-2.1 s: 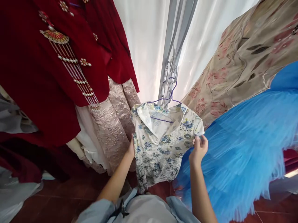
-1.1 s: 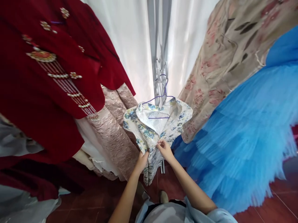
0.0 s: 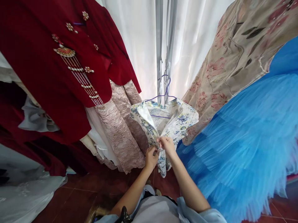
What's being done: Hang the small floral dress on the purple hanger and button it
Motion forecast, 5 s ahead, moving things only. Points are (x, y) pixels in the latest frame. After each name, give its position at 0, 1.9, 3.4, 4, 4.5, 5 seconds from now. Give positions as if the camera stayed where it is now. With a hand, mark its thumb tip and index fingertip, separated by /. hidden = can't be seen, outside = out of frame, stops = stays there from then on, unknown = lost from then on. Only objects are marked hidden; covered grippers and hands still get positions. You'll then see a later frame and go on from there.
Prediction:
small white and blue floral dress: (164, 129) (168, 125) (162, 125) (165, 161) (182, 176) (186, 169)
left hand: (159, 151)/(158, 153) (168, 110)/(172, 111) unknown
right hand: (160, 138)/(158, 143) (166, 114)/(167, 118) (161, 132)/(172, 124) (164, 155)/(163, 151) (191, 160)/(190, 160) (209, 155)/(200, 145)

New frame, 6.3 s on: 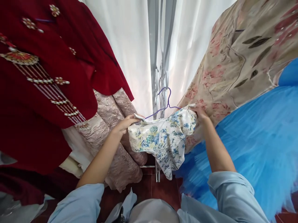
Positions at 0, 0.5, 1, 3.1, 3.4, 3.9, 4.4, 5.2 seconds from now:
small white and blue floral dress: (164, 138) (166, 143) (169, 149) (151, 150) (158, 146) (158, 145) (160, 140) (154, 150)
purple wire hanger: (166, 110) (167, 110) (168, 110) (158, 113) stops

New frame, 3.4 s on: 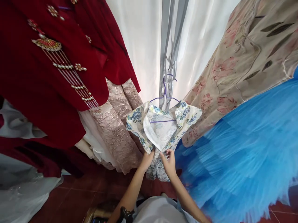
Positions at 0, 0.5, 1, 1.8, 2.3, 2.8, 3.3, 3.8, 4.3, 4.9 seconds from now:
small white and blue floral dress: (162, 135) (162, 133) (164, 129) (158, 134) (159, 132) (156, 128) (158, 132) (167, 172) (189, 181) (173, 155)
left hand: (155, 147)/(154, 142) (155, 156)/(151, 151) (160, 158)/(161, 162) (155, 115)/(158, 110) (170, 104)/(172, 106) (137, 81)/(137, 88) unknown
right hand: (162, 152)/(166, 151) (164, 157)/(164, 163) (162, 137)/(162, 144) (165, 107)/(163, 113) (164, 113)/(165, 119) (155, 145)/(154, 149) (150, 148)/(152, 138) (170, 168)/(167, 162) unknown

